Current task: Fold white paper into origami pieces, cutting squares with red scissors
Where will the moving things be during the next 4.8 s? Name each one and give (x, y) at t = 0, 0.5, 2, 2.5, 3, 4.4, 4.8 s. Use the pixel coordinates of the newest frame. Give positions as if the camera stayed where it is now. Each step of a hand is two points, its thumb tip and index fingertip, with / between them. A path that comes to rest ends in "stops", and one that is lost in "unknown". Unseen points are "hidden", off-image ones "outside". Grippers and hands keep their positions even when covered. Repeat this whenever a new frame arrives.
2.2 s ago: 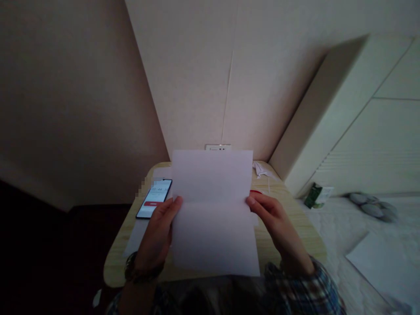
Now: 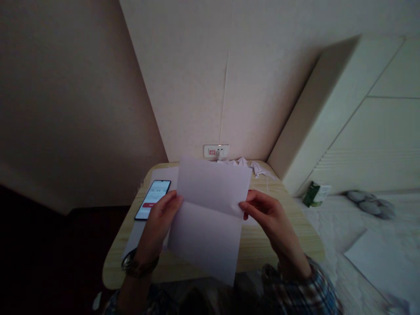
creased white paper sheet: (210, 212) (218, 198) (224, 189) (221, 195) (218, 197) (215, 214) (205, 208)
left hand: (186, 196)/(184, 194) (202, 206)/(198, 189) (228, 222)/(209, 182) (235, 232)/(212, 188) (218, 242)/(211, 214) (163, 198)/(161, 196) (158, 196)/(155, 190)
right hand: (239, 203)/(245, 211) (237, 201)/(243, 207) (229, 203)/(230, 200) (219, 223)/(228, 224) (226, 234)/(228, 216) (280, 188)/(281, 191) (271, 191)/(261, 193)

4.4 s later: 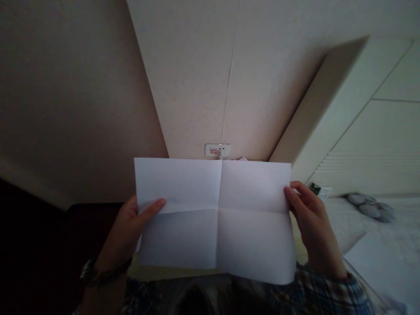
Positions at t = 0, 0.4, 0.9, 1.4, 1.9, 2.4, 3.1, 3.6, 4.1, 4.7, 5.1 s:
creased white paper sheet: (217, 213) (207, 206) (206, 202) (211, 205) (215, 212) (224, 180) (201, 187) (204, 198) (208, 204) (210, 204) (215, 208)
left hand: (165, 196)/(164, 194) (160, 194)/(157, 188) (160, 193)/(157, 189) (163, 190)/(161, 186) (161, 190)/(158, 182) (164, 188)/(156, 177) (176, 183)/(177, 182) (180, 185)/(181, 184) (181, 186)/(181, 183) (181, 186)/(183, 179) (189, 192)/(186, 181)
right hand: (284, 188)/(284, 191) (274, 191)/(264, 193) (275, 196)/(261, 195) (266, 205)/(255, 207) (271, 200)/(260, 205) (273, 192)/(263, 196) (253, 190)/(256, 176) (255, 190)/(248, 186) (244, 200)/(241, 188) (246, 204)/(243, 189) (250, 199)/(248, 186)

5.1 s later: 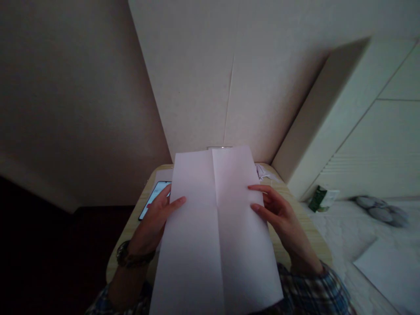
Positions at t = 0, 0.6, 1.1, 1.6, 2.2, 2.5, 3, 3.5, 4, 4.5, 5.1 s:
creased white paper sheet: (217, 212) (221, 206) (223, 206) (226, 204) (221, 202) (217, 202) (219, 198) (221, 196) (225, 197) (222, 229) (217, 214)
left hand: (190, 196)/(188, 185) (191, 203)/(185, 187) (185, 201)/(187, 187) (182, 199)/(180, 180) (191, 203)/(188, 186) (186, 195)/(186, 185) (182, 195)/(177, 179) (188, 194)/(188, 181) (187, 197)/(186, 199) (171, 182)/(189, 183) (191, 196)/(190, 184)
right hand: (251, 203)/(250, 190) (258, 201)/(258, 189) (260, 201)/(260, 190) (268, 200)/(271, 189) (260, 206)/(261, 187) (251, 214)/(250, 184) (258, 208)/(264, 178) (252, 196)/(250, 191) (263, 197)/(262, 197) (264, 197)/(258, 201) (272, 190)/(260, 179)

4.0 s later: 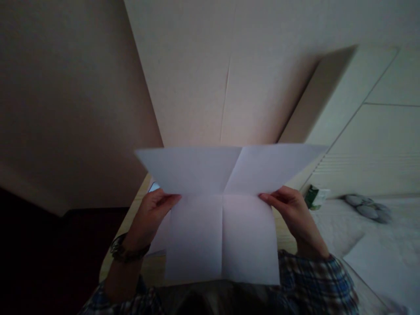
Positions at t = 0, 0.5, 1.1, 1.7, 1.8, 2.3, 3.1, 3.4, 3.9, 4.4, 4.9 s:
creased white paper sheet: (222, 197) (220, 229) (214, 214) (201, 230) (204, 232) (213, 222) (216, 208) (218, 215) (214, 240) (219, 207) (218, 201)
left hand: (184, 197)/(183, 199) (168, 182)/(186, 183) (188, 196)/(187, 184) (192, 187)/(192, 176) (195, 189)/(192, 177) (193, 190)/(195, 182) (202, 202)/(200, 192) (194, 196)/(197, 188) (202, 207)/(206, 189) (193, 194)/(191, 197) (192, 193)/(188, 194)
right hand: (260, 196)/(258, 196) (260, 196)/(254, 200) (268, 189)/(257, 178) (221, 211)/(224, 186) (220, 211)/(221, 194) (226, 204)/(227, 206) (230, 204)/(229, 210) (234, 200)/(232, 209) (224, 210)/(226, 225) (263, 194)/(234, 201) (247, 198)/(246, 210)

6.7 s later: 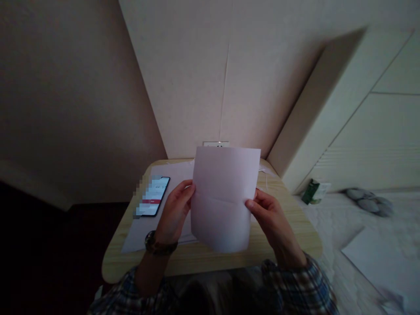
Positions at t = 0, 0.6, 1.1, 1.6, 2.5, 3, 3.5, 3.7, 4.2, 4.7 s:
creased white paper sheet: (223, 199) (228, 199) (228, 211) (230, 201) (217, 188) (207, 181) (194, 197) (193, 196) (219, 186) (212, 209)
left hand: (197, 185)/(199, 184) (207, 192)/(211, 185) unknown
right hand: (244, 200)/(244, 206) (239, 198)/(245, 202) (248, 183)/(238, 193) (281, 178)/(271, 191) (262, 189)/(258, 176) (249, 190)/(245, 169) (215, 230)/(215, 189) (221, 210)/(218, 184) (258, 174)/(253, 185) (237, 183)/(235, 182)

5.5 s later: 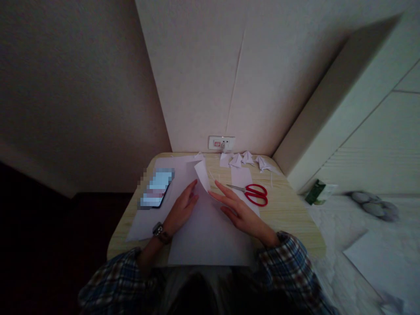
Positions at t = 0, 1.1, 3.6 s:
creased white paper sheet: (210, 217) (219, 192) (207, 202)
left hand: (198, 194)/(198, 182) (190, 190)/(188, 185) (186, 175)/(188, 173)
right hand: (222, 209)/(208, 192) (245, 186)/(238, 183) (234, 200)/(222, 188)

